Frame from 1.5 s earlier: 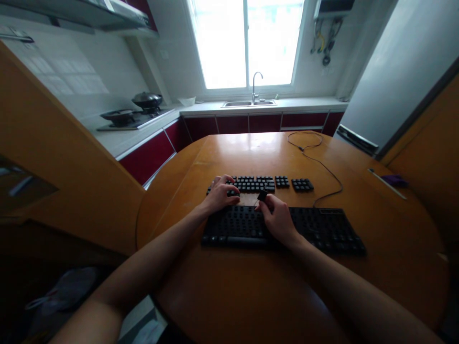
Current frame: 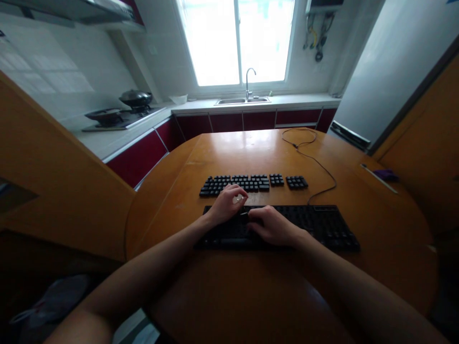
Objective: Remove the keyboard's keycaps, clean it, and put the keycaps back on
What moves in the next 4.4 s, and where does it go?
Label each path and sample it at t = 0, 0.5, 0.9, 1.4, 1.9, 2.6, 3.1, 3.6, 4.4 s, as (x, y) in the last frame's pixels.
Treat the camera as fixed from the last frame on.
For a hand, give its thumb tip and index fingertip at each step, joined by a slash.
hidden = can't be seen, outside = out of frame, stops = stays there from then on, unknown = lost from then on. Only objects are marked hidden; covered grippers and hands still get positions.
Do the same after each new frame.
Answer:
black wire keycap puller: (245, 214) (260, 195) (258, 194) (261, 192) (264, 190) (265, 190) (256, 217) (253, 210) (263, 192)
small black keycap: hidden (254, 204) (252, 207) (255, 206) (233, 192) (233, 191) hidden hidden hidden
left hand: (247, 198)/(247, 200) (253, 208)/(254, 203) (250, 210)/(251, 200) (254, 209)/(257, 205) (238, 195)/(238, 192) (237, 195)/(237, 191) (239, 192)/(240, 183) (248, 198)/(251, 197) (255, 209)/(257, 204)
right hand: (251, 225)/(256, 230) (258, 200)/(256, 204) (257, 200)/(258, 205) (259, 199)/(260, 205) (261, 197)/(261, 202) (262, 196)/(262, 201) (263, 228)/(269, 231) (256, 219)/(257, 222) (258, 199)/(257, 200)

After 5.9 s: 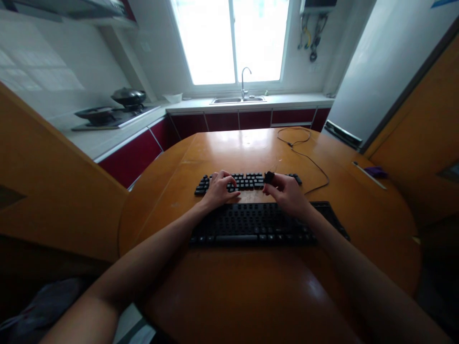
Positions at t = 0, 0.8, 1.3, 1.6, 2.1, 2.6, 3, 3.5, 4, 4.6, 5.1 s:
black wire keycap puller: (269, 178) (252, 212) (267, 192) (263, 196) (262, 195) (268, 191) (268, 190) (263, 218) (262, 204) (267, 193) (266, 193)
small black keycap: hidden hidden (258, 204) (256, 208) (257, 208) (239, 191) (238, 190) hidden hidden hidden hidden
left hand: (239, 193)/(236, 187) (254, 212)/(255, 212) (254, 208)/(258, 204) (255, 213)/(254, 208) (256, 211)/(260, 206) (243, 194)/(242, 190) (242, 194)/(241, 187) (247, 192)/(247, 190) (247, 191)/(248, 190) (255, 208)/(257, 201) (255, 208)/(261, 202)
right hand: (265, 188)/(265, 192) (259, 224)/(257, 226) (263, 201)/(261, 202) (260, 203)/(258, 204) (260, 201)/(257, 201) (264, 198)/(264, 201) (265, 199)/(265, 201) (270, 229)/(275, 233) (264, 213)/(262, 215) (263, 200)/(263, 203) (264, 200)/(261, 201)

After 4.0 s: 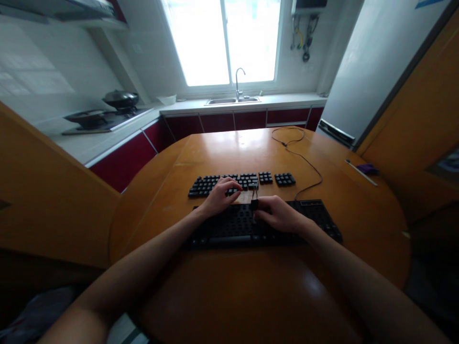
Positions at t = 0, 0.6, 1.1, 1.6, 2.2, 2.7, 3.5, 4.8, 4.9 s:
black wire keycap puller: (255, 204) (259, 194) (259, 194) (262, 188) (268, 183) (274, 179) (264, 217) (265, 188) (265, 188)
small black keycap: hidden (250, 204) (251, 206) (248, 199) (237, 192) (237, 191) hidden hidden hidden
left hand: (240, 192)/(242, 191) (248, 209)/(249, 202) (248, 208)/(254, 203) (250, 202)/(250, 197) (242, 195)/(241, 190) (240, 194)/(239, 188) (258, 215)/(262, 219) (259, 207)/(261, 200) (259, 208)/(263, 202)
right hand: (257, 214)/(254, 215) (256, 201)/(255, 203) (256, 201)/(254, 201) (258, 195)/(256, 200) (263, 190)/(262, 194) (268, 187)/(268, 189) (274, 228)/(274, 233) (263, 198)/(263, 199) (262, 199)/(263, 200)

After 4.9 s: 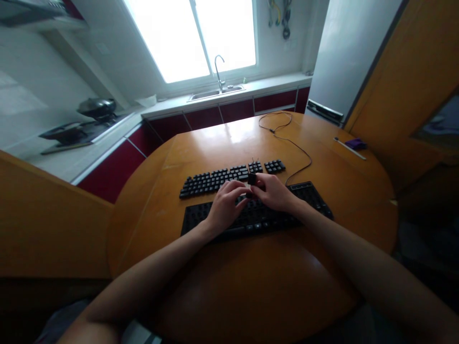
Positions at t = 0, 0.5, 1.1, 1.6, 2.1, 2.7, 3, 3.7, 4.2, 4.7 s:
black wire keycap puller: (252, 179) (263, 169) (265, 166) (275, 160) (275, 161) (274, 162) stops
small black keycap: (250, 195) (236, 181) (234, 184) hidden hidden hidden hidden hidden hidden hidden
wide black keycap: hidden hidden hidden hidden hidden hidden (272, 218) (273, 217) (270, 215) (256, 184)
left hand: (249, 199)/(252, 193) (240, 185)/(240, 182) (238, 187)/(237, 181) (270, 220)/(271, 214) (273, 220)/(275, 217) (274, 221)/(277, 217) (272, 218)/(276, 217) (275, 221)/(277, 216) (274, 219)/(277, 216) (260, 187)/(262, 184)
right hand: (251, 190)/(251, 190) (261, 179)/(259, 179) (262, 176)/(261, 176) (270, 167)/(270, 169) (272, 168)/(271, 169) (270, 170)/(270, 171) stops

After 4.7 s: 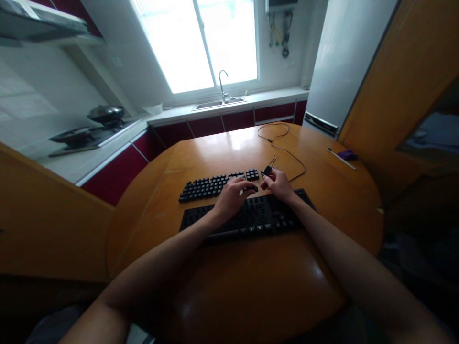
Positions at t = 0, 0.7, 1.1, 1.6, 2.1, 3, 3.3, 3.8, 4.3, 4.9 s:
black wire keycap puller: (268, 171) (268, 171) (268, 172) (279, 168) (284, 206) (284, 183) (272, 178) (275, 183) (295, 170) (298, 168)
wide black keycap: (251, 190) (243, 190) stops
small black keycap: hidden hidden hidden hidden hidden (277, 196) (266, 191) (270, 197) (254, 184) (256, 185)
left hand: (255, 193)/(257, 190) (246, 190)/(244, 187) (245, 188)/(243, 186) (266, 202)/(270, 204) (272, 208)/(276, 212) (275, 205)/(275, 195) (266, 195)/(268, 190) (267, 200)/(273, 196) (257, 184)/(256, 181) (258, 185)/(255, 181)
right hand: (264, 178)/(264, 178) (264, 177)/(264, 178) (263, 178)/(264, 178) (276, 180)/(276, 182) (288, 213)/(283, 215) (281, 190)/(280, 193) (270, 186)/(269, 188) (272, 189)/(273, 194) (288, 174)/(287, 181) (292, 174)/(291, 179)

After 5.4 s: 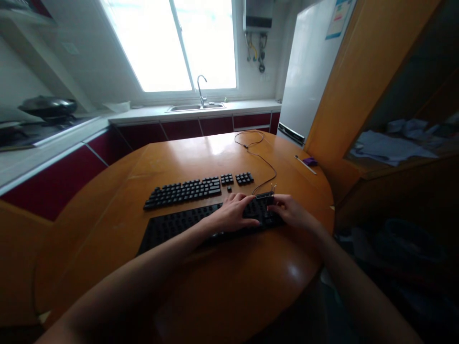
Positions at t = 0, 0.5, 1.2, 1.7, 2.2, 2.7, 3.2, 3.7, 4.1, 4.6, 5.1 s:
black wire keycap puller: (270, 201) (268, 203) (267, 204) (271, 195) (260, 192) (265, 191) (273, 188) (272, 189) (272, 188) (276, 187) (275, 205)
small black keycap: hidden hidden hidden (263, 205) (254, 203) (256, 201) (242, 190) (240, 190) (241, 189) (240, 191) hidden
left hand: (256, 225)/(258, 199) (255, 237)/(260, 199) (255, 237)/(259, 202) (259, 229)/(258, 200) (253, 207)/(255, 198) (253, 201)/(254, 198) (245, 190)/(241, 187) (244, 189)/(238, 188) (243, 190)/(239, 187) (244, 188)/(239, 188) (256, 195)/(254, 198)
right hand: (269, 208)/(266, 210) (269, 209)/(267, 213) (268, 209)/(267, 213) (267, 199)/(266, 202) (256, 197)/(254, 199) (261, 197)/(261, 204) (266, 192)/(266, 200) (266, 193)/(265, 200) (266, 194)/(266, 201) (270, 192)/(269, 198) (275, 210)/(275, 215)

